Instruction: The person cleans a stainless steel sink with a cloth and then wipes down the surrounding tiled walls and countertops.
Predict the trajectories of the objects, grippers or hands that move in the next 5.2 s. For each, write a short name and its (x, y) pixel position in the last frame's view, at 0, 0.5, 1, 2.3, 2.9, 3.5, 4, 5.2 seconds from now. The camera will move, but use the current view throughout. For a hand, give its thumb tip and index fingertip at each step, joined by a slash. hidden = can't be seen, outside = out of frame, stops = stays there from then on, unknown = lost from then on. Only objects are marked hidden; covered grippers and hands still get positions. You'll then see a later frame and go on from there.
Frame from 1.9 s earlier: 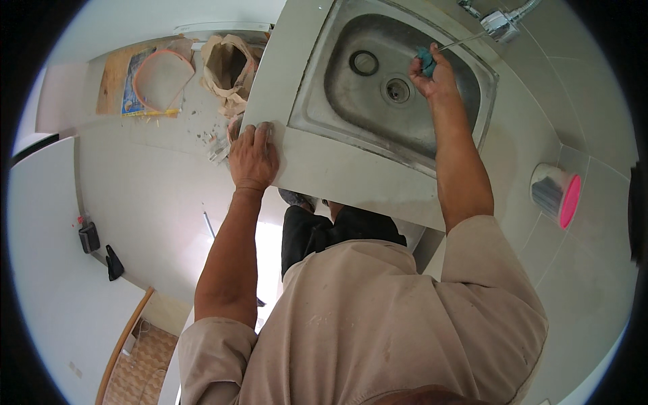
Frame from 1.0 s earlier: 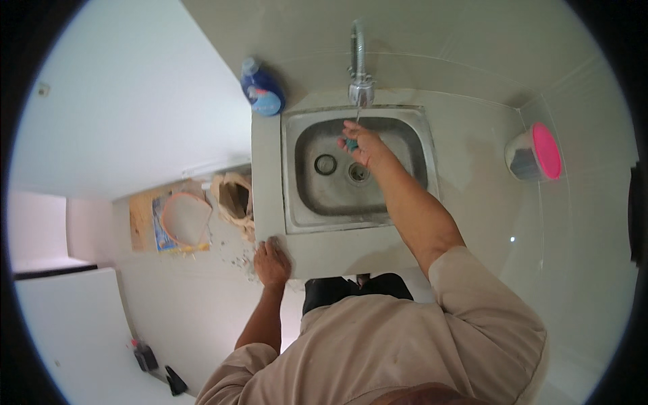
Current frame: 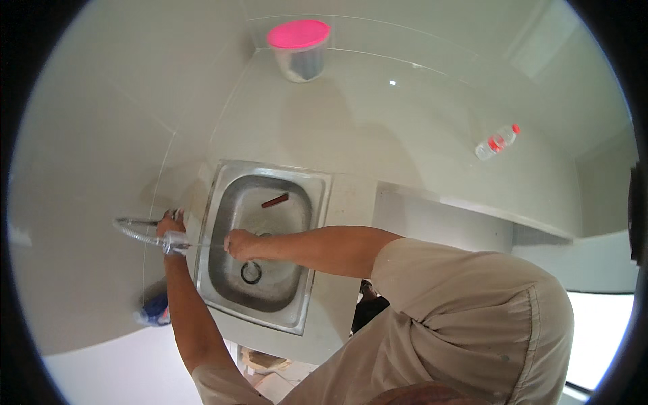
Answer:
teal scouring pad: (228, 246) (224, 236) (220, 222) (474, 369) (530, 277) (561, 243) (560, 234) (562, 231)
chrome faucet handle: (176, 214) (148, 230) (167, 218) (167, 218) hidden hidden hidden hidden
left hand: (180, 209)/(171, 212) (157, 226)/(151, 229) (184, 289)/(176, 282) (420, 312)/(418, 305) (500, 270)/(495, 268) (556, 213)/(558, 207) stops
right hand: (228, 252)/(228, 252) (223, 267)/(226, 265) (215, 226)/(208, 224) (478, 371)/(475, 372) (533, 280)/(530, 277) (564, 245)/(561, 244) (559, 235)/(560, 236) (559, 233)/(562, 233)

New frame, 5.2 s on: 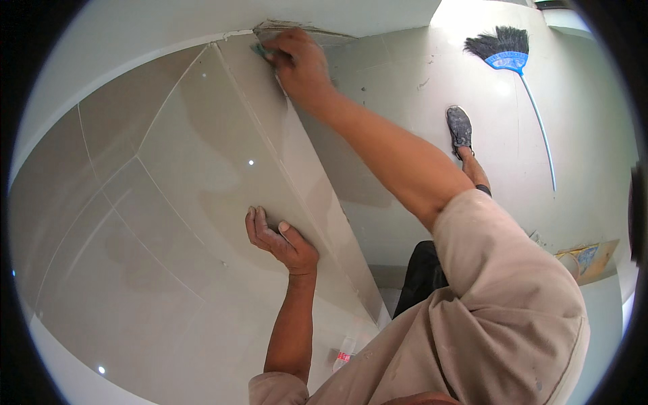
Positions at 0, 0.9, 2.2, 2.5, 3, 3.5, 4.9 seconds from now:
teal scouring pad: (263, 50) (334, 192) (353, 257) (391, 254) (357, 195) (253, 118) (360, 249)
left hand: (284, 223)/(262, 208) (275, 209)/(252, 197) (238, 182)/(220, 176) (240, 187)/(218, 179) (246, 201)/(228, 192) (252, 221)/(235, 213) (488, 322)/(486, 317)
right hand: (279, 57)/(269, 45) (347, 188)/(334, 188) (362, 252)/(353, 254) (394, 255)/(387, 247) (357, 205)/(351, 179) (251, 128)/(250, 110) (358, 251)/(358, 244)

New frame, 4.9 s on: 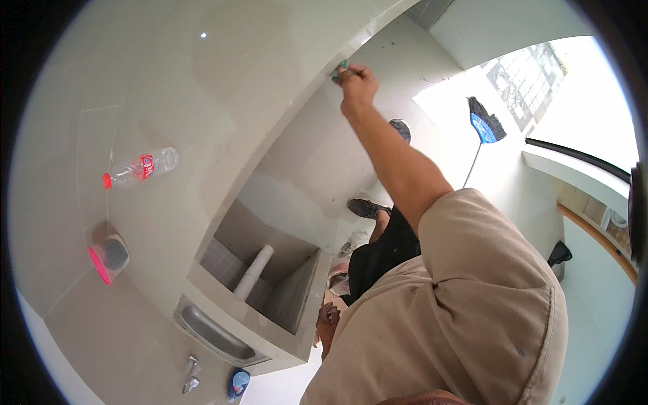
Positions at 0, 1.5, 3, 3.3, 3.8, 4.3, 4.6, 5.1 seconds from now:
teal scouring pad: (340, 70) (335, 79) (226, 251) (202, 253) (207, 252) (205, 241) (213, 227) (239, 181)
left hand: (334, 310)/(331, 304) (342, 309)/(340, 305) (221, 251)/(226, 252) (198, 254)/(202, 255) (204, 254)/(204, 253) (204, 240)/(203, 242) (213, 226)/(211, 229) (240, 178)/(234, 183)
right hand: (339, 68)/(346, 65) (330, 81)/(337, 76) (189, 209)/(178, 213) (188, 206)/(179, 208) (189, 208)/(179, 207) (187, 210)/(179, 211) (187, 208)/(178, 210) (184, 217)/(176, 213)

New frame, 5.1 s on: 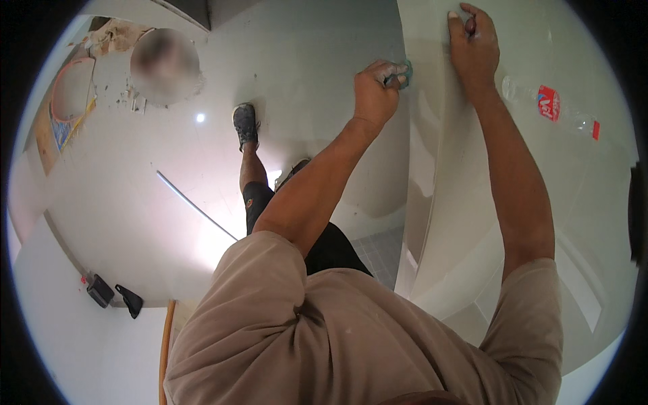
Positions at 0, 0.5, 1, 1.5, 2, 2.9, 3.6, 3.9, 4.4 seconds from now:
teal scouring pad: (401, 75) (407, 166) (310, 143) (239, 28) outside outside outside (142, 17) (139, 7)
left hand: (401, 79)/(405, 70) (398, 171)/(408, 165) (302, 141)/(307, 130) (223, 27)/(237, 19) unknown
right hand: (452, 13)/(461, 9) (455, 13)/(464, 6) (456, 13)/(466, 8) (243, 37)/(271, 9) outside outside outside (139, 22)/(148, 9) (140, 12)/outside

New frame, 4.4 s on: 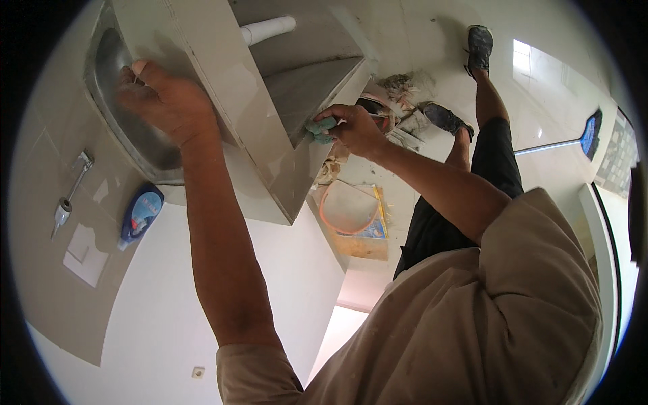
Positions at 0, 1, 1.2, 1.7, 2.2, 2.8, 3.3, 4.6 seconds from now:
teal scouring pad: (322, 129) outside hidden hidden hidden hidden (532, 248) hidden
left hand: (138, 58)/(136, 67) (160, 63)/(141, 67) (158, 69)/(143, 72) (154, 70)/(142, 76) (160, 76)/(147, 79) (134, 44)/(113, 59) (396, 69)/(385, 56) (491, 193)/(484, 193)

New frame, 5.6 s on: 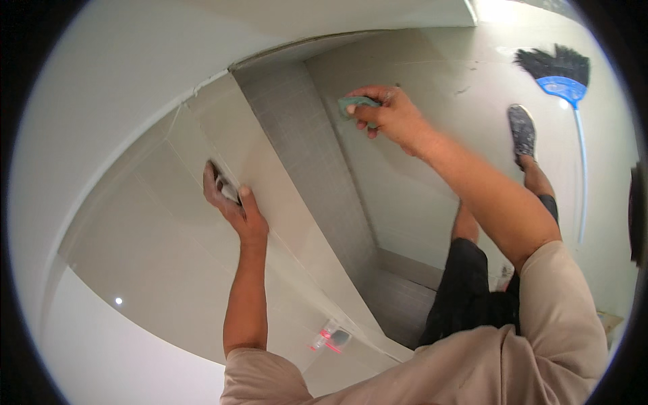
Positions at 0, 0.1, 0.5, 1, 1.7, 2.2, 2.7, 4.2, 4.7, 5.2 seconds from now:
teal scouring pad: (356, 105) (326, 97) (265, 78) (247, 76) (256, 91) (262, 96) (281, 124) (254, 90) (290, 163) (344, 173)
right hand: (347, 109)/(345, 101) (320, 103)/(317, 96) (258, 82)/(256, 72) (242, 78)/(237, 73) (253, 90)/(246, 85) (263, 103)/(252, 96) (281, 127)/(268, 120) (247, 96)/(241, 91) (291, 168)/(279, 164) (337, 164)/(332, 155)

